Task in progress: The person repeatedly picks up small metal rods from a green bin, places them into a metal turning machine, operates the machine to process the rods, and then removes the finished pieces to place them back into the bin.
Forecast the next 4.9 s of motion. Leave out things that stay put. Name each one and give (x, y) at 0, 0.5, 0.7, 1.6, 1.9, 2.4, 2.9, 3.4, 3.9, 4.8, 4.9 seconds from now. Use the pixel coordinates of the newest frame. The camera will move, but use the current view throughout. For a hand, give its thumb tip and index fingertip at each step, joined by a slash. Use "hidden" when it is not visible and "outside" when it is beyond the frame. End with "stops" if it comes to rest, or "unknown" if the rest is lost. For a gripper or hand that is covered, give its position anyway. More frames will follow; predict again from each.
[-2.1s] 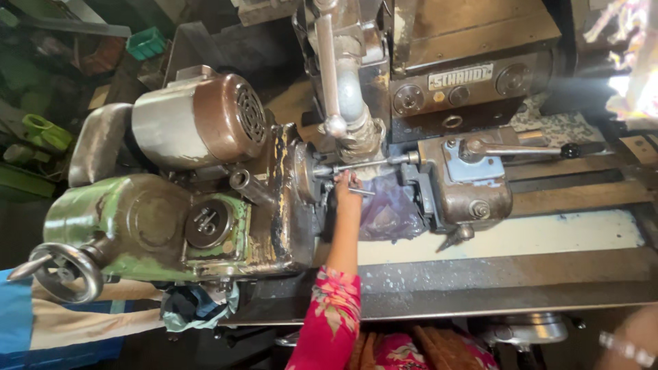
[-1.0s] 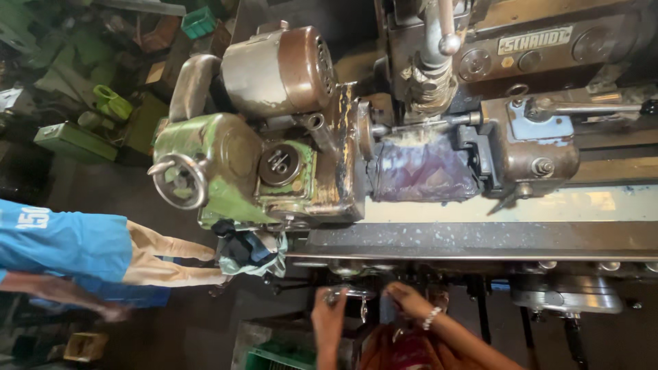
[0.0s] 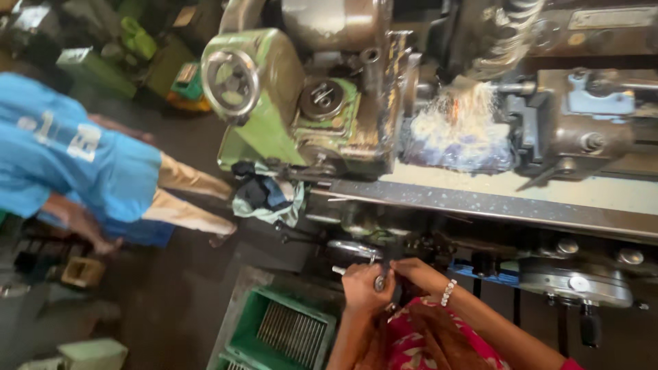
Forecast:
slim steel rod: (355, 274) (394, 300) (400, 311) (320, 316) (301, 317) hidden hidden hidden hidden hidden hidden
slim steel rod: hidden hidden hidden hidden hidden hidden hidden hidden outside (388, 246) (403, 245)
round metal drive clamp: (379, 283) (383, 267) (384, 280) hidden hidden hidden hidden hidden hidden hidden hidden
small metal wrench: (393, 255) (397, 262) (399, 268) hidden hidden hidden hidden hidden hidden hidden hidden
left hand: (391, 270)/(379, 280) (374, 258)/(382, 259) (367, 270)/(390, 285) (332, 302)/(321, 300) (304, 311)/(299, 297) (320, 313)/(297, 308) outside outside outside (388, 256)/(386, 239) (402, 249)/(402, 234)
right hand: (391, 261)/(388, 275) (387, 265)/(393, 266) (393, 272)/(394, 266) (465, 248)/(469, 246) (503, 267)/(509, 267) (489, 268)/(497, 269) (472, 259)/(473, 257) (468, 268)/(475, 266) (476, 269)/(483, 268) (431, 233)/(433, 232) (429, 234)/(431, 233)

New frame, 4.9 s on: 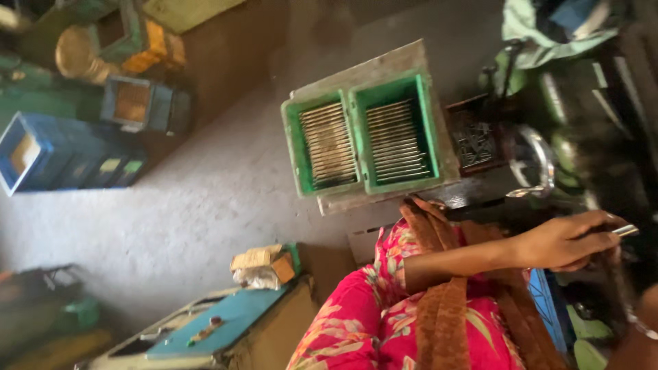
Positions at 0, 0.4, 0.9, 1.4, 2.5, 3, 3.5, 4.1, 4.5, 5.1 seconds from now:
slim steel rod: (615, 233) (594, 242) (568, 253) outside hidden outside outside outside outside outside
round metal drive clamp: hidden (603, 242) (619, 232) outside outside outside outside outside outside outside
small metal wrench: hidden (627, 277) (629, 290) outside outside outside outside hidden hidden hidden
left hand: (614, 237)/(627, 225) (591, 235)/(587, 249) (618, 224)/(625, 229) outside outside outside outside outside outside outside
right hand: (634, 253)/(634, 253) (615, 269)/(626, 269) (630, 301)/(647, 303) outside outside outside outside outside outside outside

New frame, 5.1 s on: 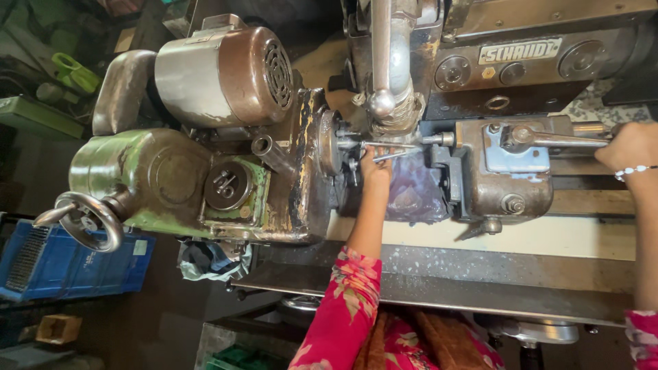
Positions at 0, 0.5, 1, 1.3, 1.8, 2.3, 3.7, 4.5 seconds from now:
slim steel rod: (396, 155) (393, 156) (380, 166) (373, 175) hidden hidden outside outside
round metal drive clamp: (355, 164) (354, 166) (352, 168) (356, 160) (287, 258) (276, 335) outside hidden
steel tailstock lever with black knob: (571, 141) (562, 155) (556, 150) (556, 150) (556, 150) (556, 150) hidden hidden
left hand: (363, 136)/(366, 134) (362, 139)/(366, 134) (357, 143)/(357, 142) (363, 143)/(365, 143) (298, 269)/(278, 254) (290, 328)/(282, 334) (277, 354)/(300, 367) outside
right hand: (594, 144)/(615, 139) (586, 178)/(609, 181) (590, 169)/(640, 159) (596, 305)/(604, 301) (482, 282)/(485, 290) (313, 317)/(312, 329) outside/(292, 367) (462, 345)/(470, 347)

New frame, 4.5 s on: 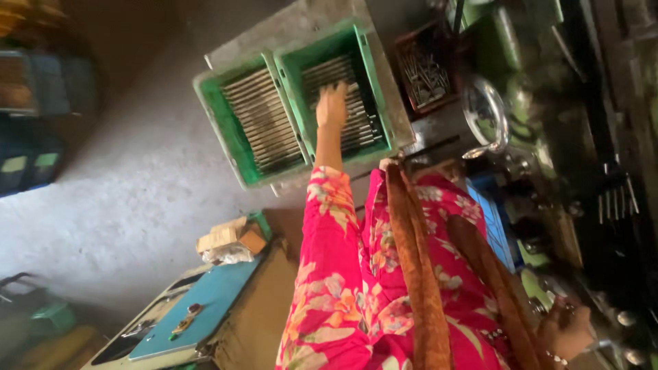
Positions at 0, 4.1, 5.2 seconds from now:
left hand: (342, 89)/(346, 80) (295, 110)/(282, 97) (298, 132)/(286, 123)
right hand: (560, 300)/(563, 308) (547, 275)/(554, 275) (523, 275)/(532, 278)

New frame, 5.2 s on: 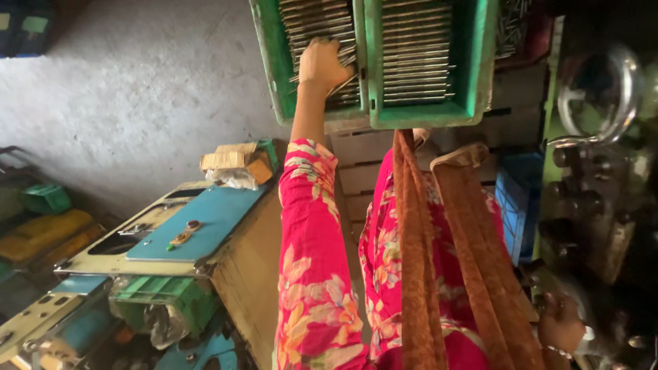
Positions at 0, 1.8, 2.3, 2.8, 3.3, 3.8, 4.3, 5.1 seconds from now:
slim steel rod: (321, 70) (392, 87) (501, 156) outside outside outside outside outside
left hand: (351, 67)/(339, 50) (393, 88)/(395, 79) outside/(655, 243) outside outside outside outside outside
right hand: (549, 287)/(556, 292) (562, 255)/(563, 259) outside outside/(654, 334) outside outside outside outside

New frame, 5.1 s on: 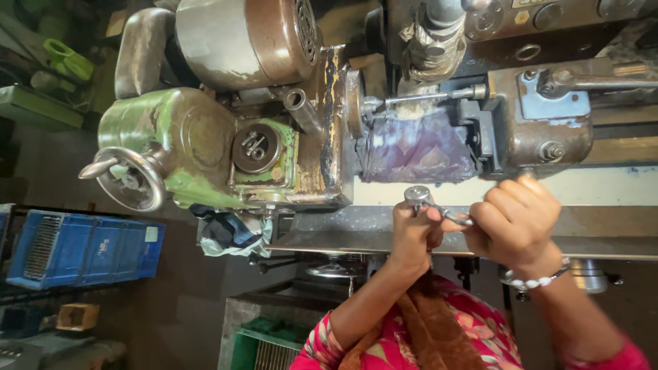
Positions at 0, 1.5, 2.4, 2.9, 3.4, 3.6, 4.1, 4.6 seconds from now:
slim steel rod: (416, 99) (413, 115) (414, 108) (409, 123) (403, 151) (389, 177) (346, 254) (290, 357)
slim steel rod: (416, 212) (412, 103) (413, 96) (419, 95) (419, 95) (419, 95) hidden hidden
round metal drive clamp: (381, 104) (381, 119) (383, 120) (378, 126) (382, 128) (365, 160) (323, 290) outside
round metal drive clamp: (417, 195) (384, 102) (381, 102) (383, 100) (383, 100) (383, 100) hidden hidden
steel tailstock lever with black knob: (613, 82) (603, 86) (593, 99) (612, 82) (612, 82) (612, 82) hidden hidden
left hand: (440, 207)/(431, 219) (391, 93)/(389, 95) (385, 96)/(394, 93) (388, 94)/(387, 101) (392, 121)/(391, 119) (374, 171)/(371, 165) (346, 272)/(340, 283) (359, 328)/(351, 334)
right hand: (467, 207)/(483, 214) (627, 84)/(649, 74) (625, 111)/(647, 114) (633, 108)/outside (549, 250)/(554, 249) (526, 220)/(527, 219) (383, 275)/(378, 281) (386, 302)/(389, 310)

